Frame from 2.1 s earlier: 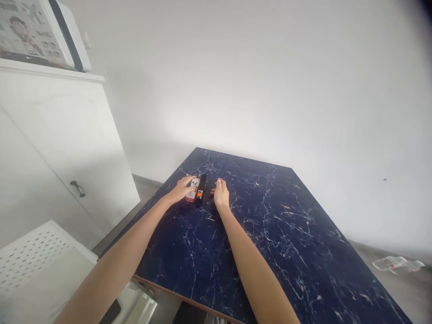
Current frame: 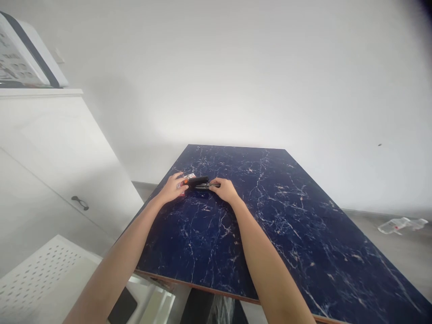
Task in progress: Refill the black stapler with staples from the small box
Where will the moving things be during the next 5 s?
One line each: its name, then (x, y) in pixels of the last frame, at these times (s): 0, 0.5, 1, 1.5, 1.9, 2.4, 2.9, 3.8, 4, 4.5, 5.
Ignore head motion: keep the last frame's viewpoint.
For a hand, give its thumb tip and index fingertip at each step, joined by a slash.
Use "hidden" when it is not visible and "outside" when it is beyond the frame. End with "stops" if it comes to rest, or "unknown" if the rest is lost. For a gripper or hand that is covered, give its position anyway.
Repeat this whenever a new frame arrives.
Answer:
red and white staple box: hidden hidden hidden hidden hidden (188, 185) (179, 190) (185, 187) (176, 175) hidden hidden
red and white staple box: hidden hidden hidden hidden hidden hidden hidden hidden (186, 186) (196, 190) hidden
left hand: (187, 185)/(188, 179) (188, 185)/(189, 178) (189, 186)/(189, 182) (190, 187)/(189, 183) (192, 186)/(190, 183) (191, 191)/(192, 178) (177, 185)/(179, 181) (186, 193)/(188, 179) (179, 178)/(180, 170) (195, 184)/(195, 180) (190, 184)/(189, 181)
right hand: (211, 187)/(209, 185) (217, 184)/(215, 181) (213, 187)/(210, 183) (208, 187)/(203, 183) (208, 186)/(206, 179) (203, 191)/(196, 187) (197, 186)/(192, 182) (197, 186)/(199, 177) (195, 186)/(196, 176) (205, 182)/(204, 176) (192, 192)/(194, 194)

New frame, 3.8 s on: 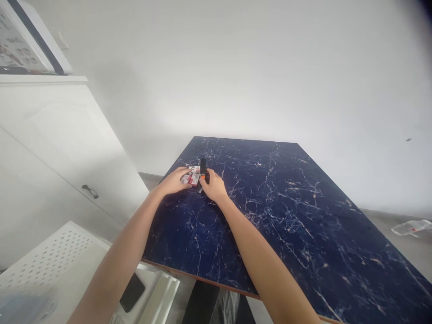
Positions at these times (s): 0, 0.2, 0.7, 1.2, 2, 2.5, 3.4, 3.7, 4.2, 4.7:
black stapler: (204, 170) (202, 168) (200, 168) (198, 169) (199, 168) (216, 176) (257, 200) (258, 200) (256, 197) (254, 197)
red and white staple box: (191, 179) (182, 167) hidden hidden hidden hidden hidden hidden hidden (233, 193)
red and white staple box: hidden (192, 179) (202, 183) hidden hidden (218, 188) (251, 214) stops
small white printed box: (194, 169) (194, 169) (193, 168) (191, 167) (203, 170) (210, 172) (247, 186) stops
left hand: (191, 185)/(193, 171) (184, 170)/(186, 161) (201, 176)/(201, 172) (196, 177)/(195, 174) (198, 177)/(196, 165) (215, 184)/(215, 172) (243, 197)/(246, 193) (243, 192)/(245, 194) (241, 193)/(238, 197) (224, 203)/(226, 198)
right hand: (203, 178)/(205, 170) (201, 179)/(202, 168) (211, 175)/(210, 169) (197, 185)/(200, 187) (198, 185)/(196, 186) (240, 168)/(239, 165) (282, 210)/(271, 203) (276, 213)/(275, 209) (278, 205)/(277, 203) (277, 205)/(274, 203)

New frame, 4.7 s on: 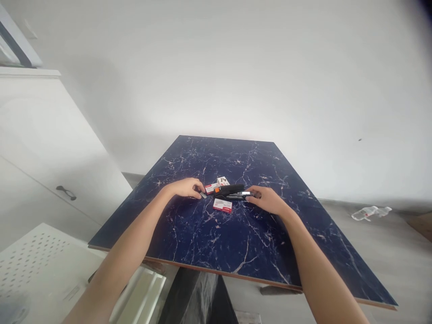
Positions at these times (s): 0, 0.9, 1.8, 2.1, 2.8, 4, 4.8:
strip of metal staples: (203, 194) (225, 186) (227, 192) (249, 187) (242, 193) (242, 192) hidden
left hand: (202, 197)/(205, 193) (224, 187)/(225, 188) (227, 194)/(230, 188) (217, 184)/(221, 182) (218, 185)/(221, 183) (220, 186)/(224, 186) (220, 186)/(224, 187)
right hand: (247, 197)/(246, 195) (252, 183)/(251, 180) (231, 198)/(226, 195) (252, 188)/(251, 188) (248, 192)/(246, 194) stops

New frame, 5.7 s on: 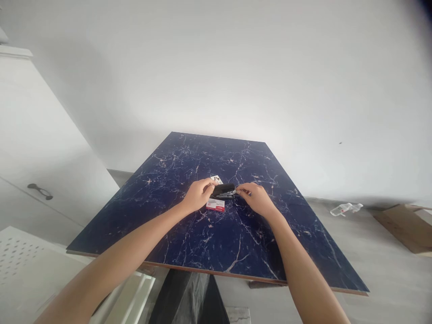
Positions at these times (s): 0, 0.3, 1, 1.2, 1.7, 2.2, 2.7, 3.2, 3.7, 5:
red and white staple box: hidden hidden hidden hidden (211, 182) (216, 189) (215, 192) hidden hidden hidden
red and white staple box: (215, 205) (215, 205) (215, 205) (215, 205) (230, 213) (229, 213) (230, 187) (214, 192) (214, 191) (217, 195)
left hand: (213, 186)/(218, 186) (214, 185)/(218, 186) (210, 197)/(204, 193) (213, 196)/(207, 193) (211, 184)/(213, 171) (216, 194)/(213, 197) (215, 193)/(216, 198) (207, 189)/(212, 185) (218, 201)/(214, 193) (210, 178)/(215, 175)
right hand: (240, 191)/(236, 192) (239, 192)/(236, 194) (231, 202)/(232, 194) (228, 202)/(228, 197) (223, 194)/(229, 187) (233, 221)/(231, 214) (235, 191)/(231, 183) (231, 188)/(225, 183) (224, 195)/(224, 183) (224, 194)/(225, 184)

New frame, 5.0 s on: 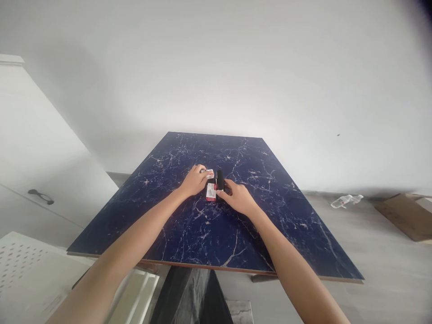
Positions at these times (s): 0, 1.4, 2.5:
black stapler: (220, 181) (220, 182) (285, 173)
red and white staple box: (211, 192) (211, 190) (276, 182)
small white printed box: (208, 174) (211, 177) (273, 171)
left hand: (206, 176)/(212, 172) (212, 204)/(216, 178) (280, 195)/(276, 169)
right hand: (219, 191)/(221, 182) (219, 196)/(219, 179) (281, 179)/(289, 172)

